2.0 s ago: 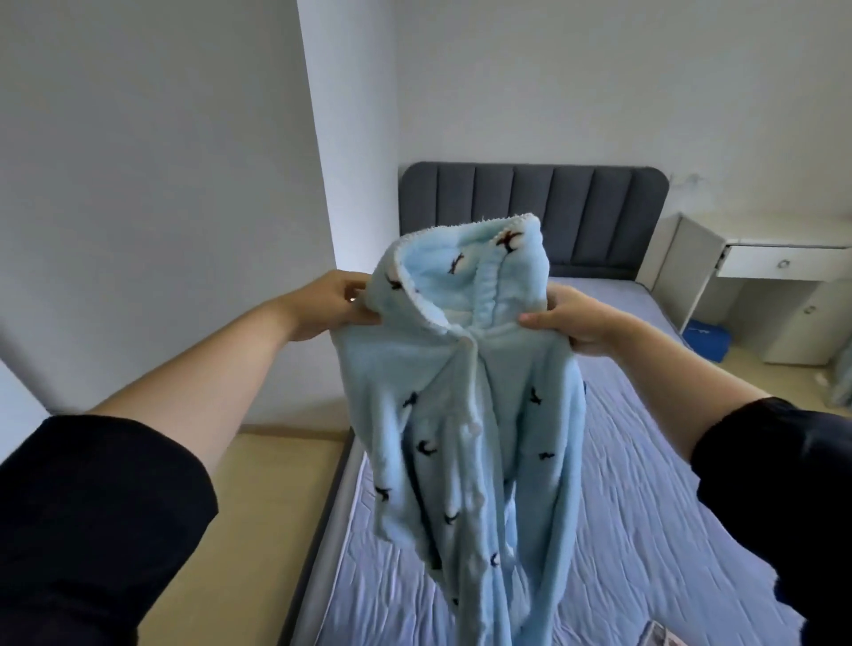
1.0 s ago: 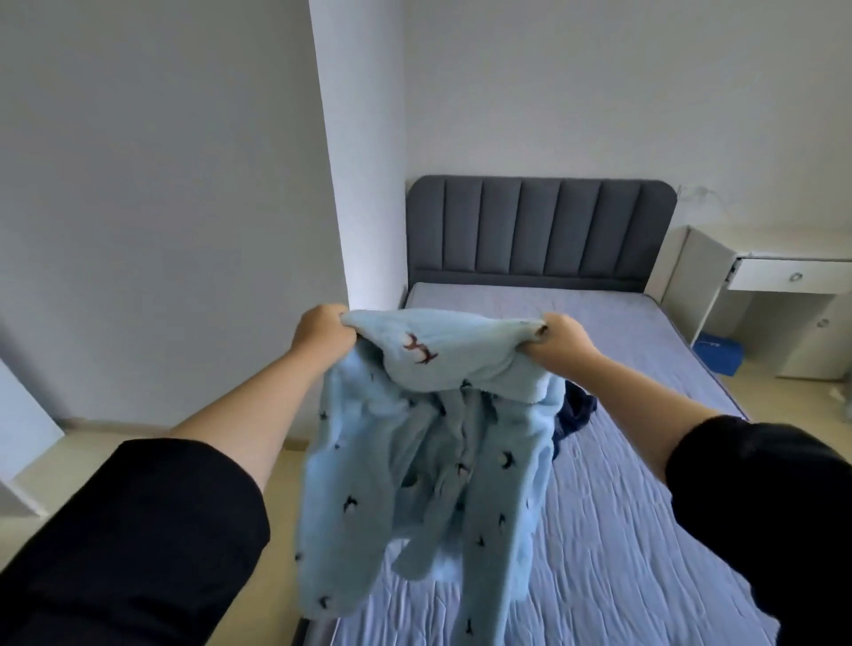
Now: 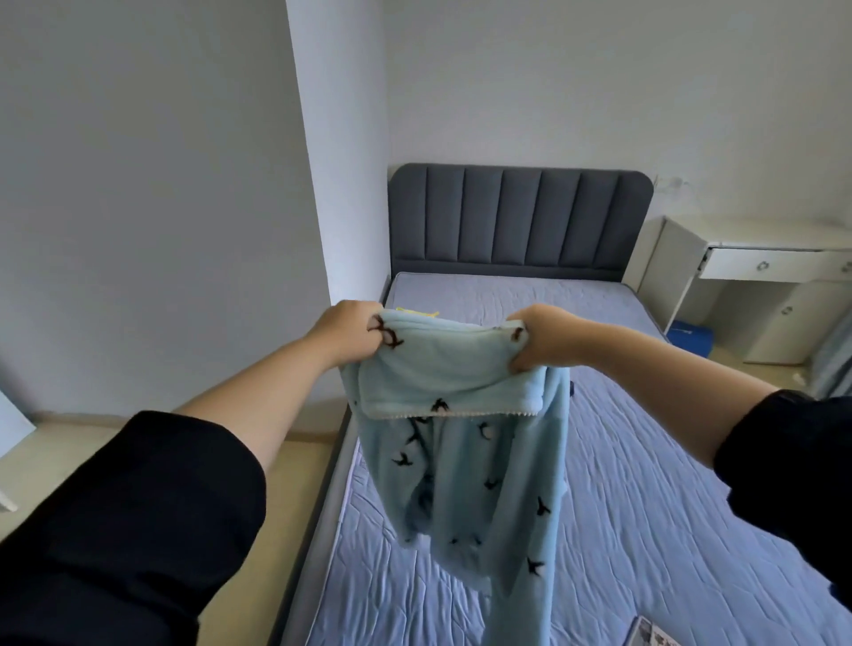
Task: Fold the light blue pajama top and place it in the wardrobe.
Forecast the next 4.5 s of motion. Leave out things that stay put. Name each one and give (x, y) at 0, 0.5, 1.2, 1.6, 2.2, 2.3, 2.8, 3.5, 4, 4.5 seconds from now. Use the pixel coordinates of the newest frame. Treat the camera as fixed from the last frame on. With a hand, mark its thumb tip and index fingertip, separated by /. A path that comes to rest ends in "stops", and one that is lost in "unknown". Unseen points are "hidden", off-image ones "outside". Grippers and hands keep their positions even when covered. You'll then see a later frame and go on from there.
light blue fleece pajama top: (459, 466) (423, 468) (441, 418) (446, 497) (439, 621) (439, 631) (445, 565) (425, 591) (430, 578) (434, 599)
left hand: (376, 331)/(372, 333) (406, 360)/(402, 305) (360, 304)/(364, 295) (352, 423)/(370, 424) (374, 510)/(368, 496) (377, 516)/(373, 511) (396, 461)/(383, 457) (477, 626)/(473, 589) (489, 612)/(484, 603) (499, 642)/(497, 623)
right hand: (512, 370)/(517, 352) (496, 341)/(533, 340) (530, 312)/(522, 291) (531, 415)/(517, 424) (486, 503)/(485, 504) (484, 514)/(483, 517) (471, 458)/(469, 450) (496, 567)/(515, 562) (595, 554)/(605, 533) (514, 602)/(516, 626)

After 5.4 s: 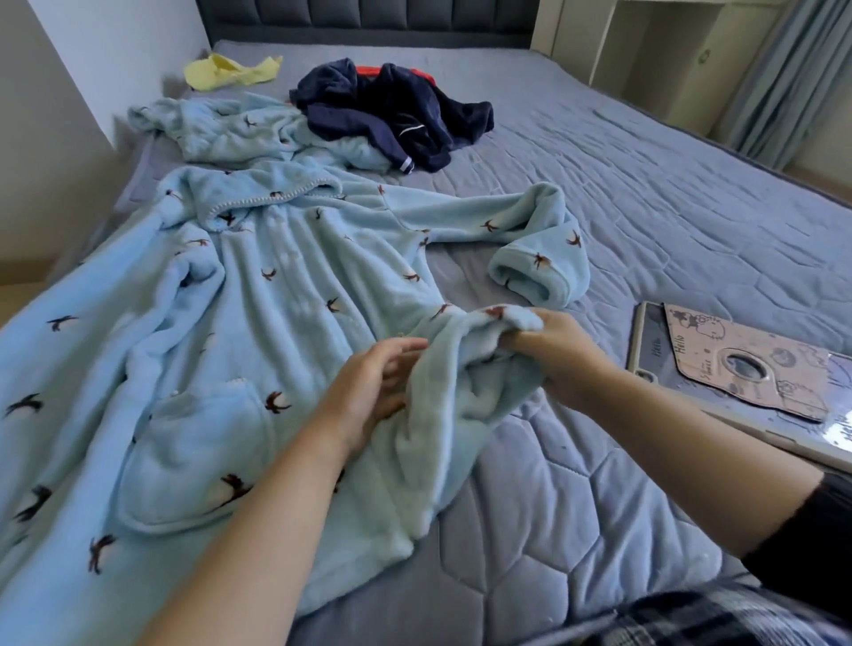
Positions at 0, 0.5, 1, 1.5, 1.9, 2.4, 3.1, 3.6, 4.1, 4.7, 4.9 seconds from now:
light blue fleece pajama top: (273, 333) (294, 331) (320, 329) (305, 328) (305, 332) (308, 332) (309, 327) (306, 331) (293, 335) (302, 330) (293, 336)
left hand: (413, 346)/(438, 349) (521, 467)/(504, 370) (477, 386)/(495, 357) (420, 320)/(412, 286) (422, 342)/(414, 309) (425, 342)/(416, 310) (422, 363)/(414, 326) (140, 384)/(58, 314) (55, 434)/(35, 451) outside (99, 389)/(95, 411)
right hand: (496, 339)/(495, 337) (574, 392)/(579, 381) (555, 324)/(550, 343) (452, 285)/(471, 305) (487, 276)/(499, 281) (495, 272)/(506, 304) (488, 305)/(486, 285) (192, 379)/(215, 339) (171, 399)/(216, 372) (168, 387)/(208, 368) (171, 389)/(211, 365)

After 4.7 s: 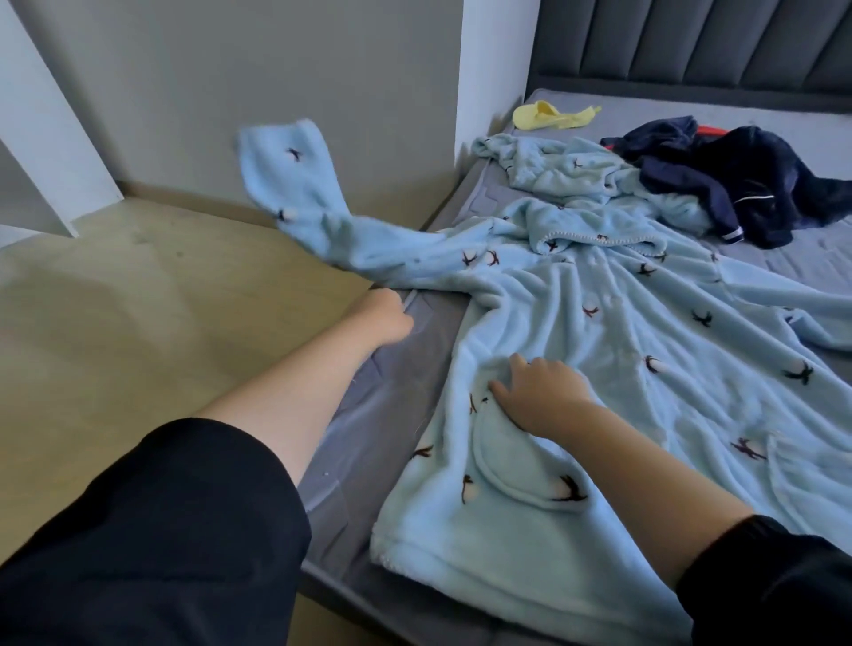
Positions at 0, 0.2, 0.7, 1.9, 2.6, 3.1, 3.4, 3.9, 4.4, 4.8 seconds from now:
light blue fleece pajama top: (619, 373) (620, 377) (620, 376) (636, 381) (625, 379) (614, 371) (614, 374) (604, 369) (623, 379) (618, 382)
left hand: (397, 317)/(387, 313) (450, 353)/(446, 369) (484, 373)/(455, 369) (437, 492)/(428, 490) (430, 305)/(447, 321) (408, 274)/(415, 271) (391, 259)/(392, 261) (536, 333)/(541, 342) (502, 320)/(513, 325) (543, 303)/(552, 304)
right hand: (494, 374)/(518, 369) (495, 376)/(519, 367) (498, 376)/(519, 361) (478, 411)/(483, 391) (515, 363)/(519, 362) (535, 306)/(540, 307) (529, 313)/(535, 313) (677, 300)/(656, 298) outside/(816, 315) (725, 373)/(715, 370)

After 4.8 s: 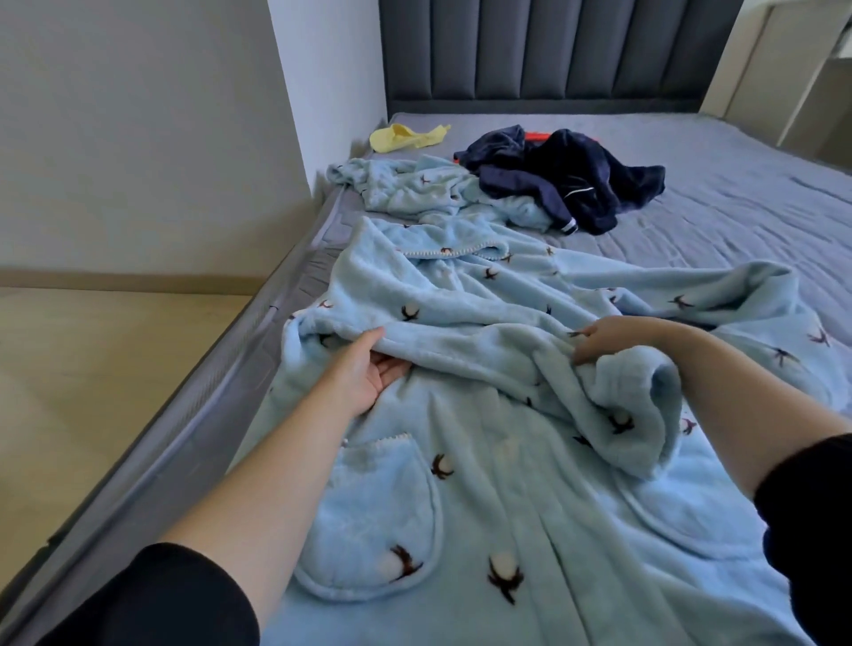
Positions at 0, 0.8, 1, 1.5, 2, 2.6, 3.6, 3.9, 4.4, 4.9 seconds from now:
light blue fleece pajama top: (479, 393) (475, 402) (482, 398) (477, 396) (474, 390) (468, 390) (465, 402) (465, 402) (463, 387) (478, 403)
left hand: (387, 329)/(397, 329) (507, 365)/(518, 369) (571, 391)/(583, 397) (620, 474)/(641, 485) (434, 360)/(447, 370) (293, 322)/(314, 329) (431, 315)/(422, 291) (527, 330)/(511, 307) (629, 392)/(627, 350) (452, 334)/(477, 329)
right hand: (565, 364)/(561, 361) (633, 370)/(605, 359) (665, 419)/(629, 413) (689, 446)/(669, 445) (531, 374)/(535, 356) (462, 389)/(462, 351) (496, 335)/(499, 320) (600, 317)/(598, 330) (735, 356)/(787, 313) (518, 312)/(505, 319)

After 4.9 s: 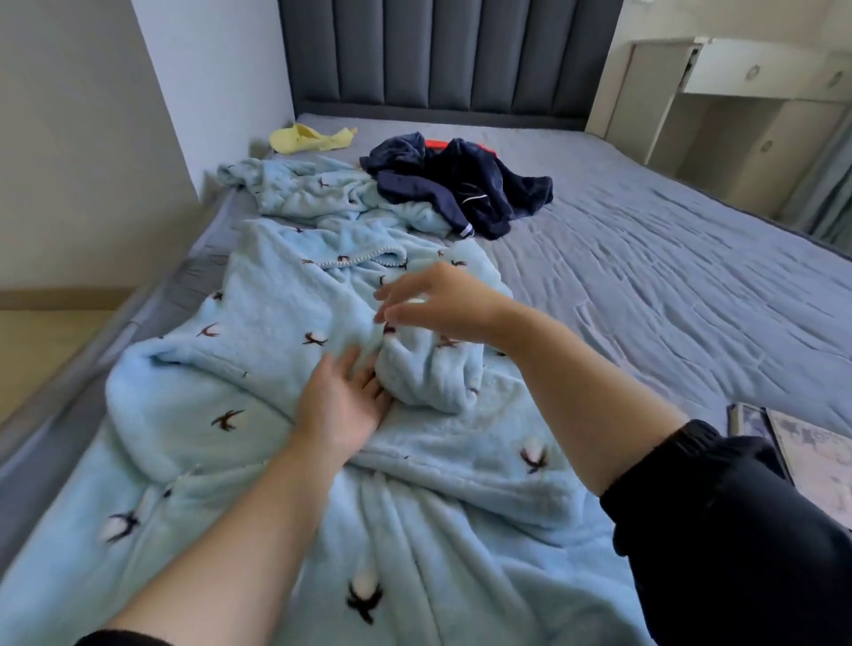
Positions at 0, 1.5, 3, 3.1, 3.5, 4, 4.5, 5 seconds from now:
left hand: (337, 343)/(366, 336) (371, 356)/(392, 344) (430, 314)/(417, 304) (480, 323)/(446, 318) (412, 303)/(430, 306) (335, 336)/(340, 361) (302, 400)/(323, 411) (297, 422)/(283, 377)
right hand: (391, 318)/(381, 325) (477, 285)/(460, 289) (493, 292)/(488, 303) (498, 268)/(480, 285) (476, 273)/(455, 295) (422, 310)/(401, 325) (394, 308)/(380, 351) (415, 377)/(451, 384)

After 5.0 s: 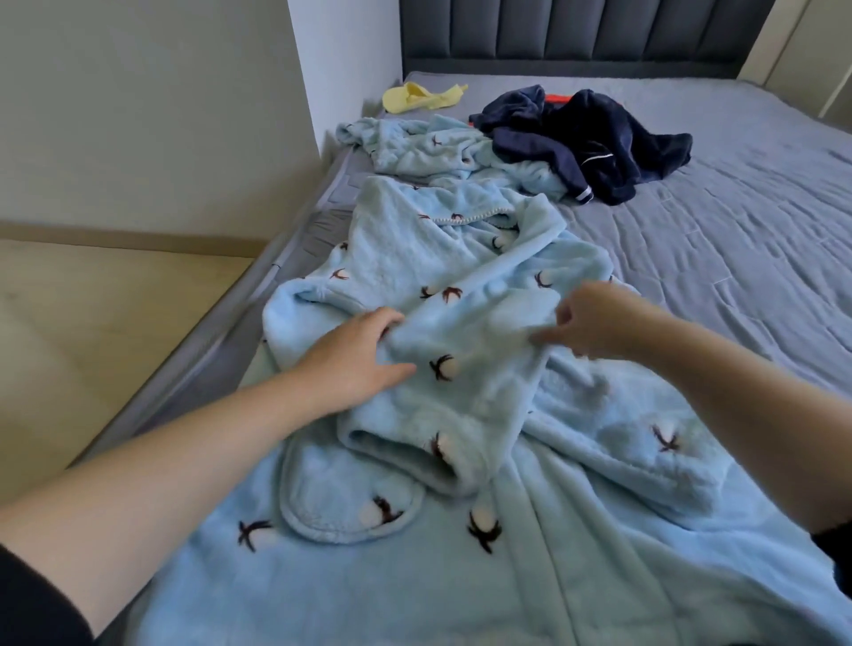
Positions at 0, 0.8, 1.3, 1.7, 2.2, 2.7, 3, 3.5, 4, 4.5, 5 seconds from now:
light blue fleece pajama top: (459, 373) (458, 369) (461, 383) (450, 389) (472, 380) (471, 387) (474, 378) (464, 386) (464, 386) (464, 386) (461, 398)
left hand: (419, 366)/(405, 323) (456, 438)/(477, 444) (438, 377)/(420, 343) (529, 269)/(503, 255) (492, 231)/(475, 232) (529, 210)/(505, 220) (556, 223)/(551, 205) (437, 256)/(440, 217) (403, 292)/(407, 257) (398, 201)/(381, 174) (395, 220)/(366, 226)
right hand: (532, 337)/(571, 349) (527, 328)/(520, 326) (525, 359)/(498, 374) (625, 281)/(621, 295) (606, 267)/(598, 270) (602, 263)/(595, 271) (643, 272)/(652, 270) (541, 273)/(551, 253) (452, 317)/(457, 279) (511, 210)/(532, 197) (523, 202)/(551, 218)

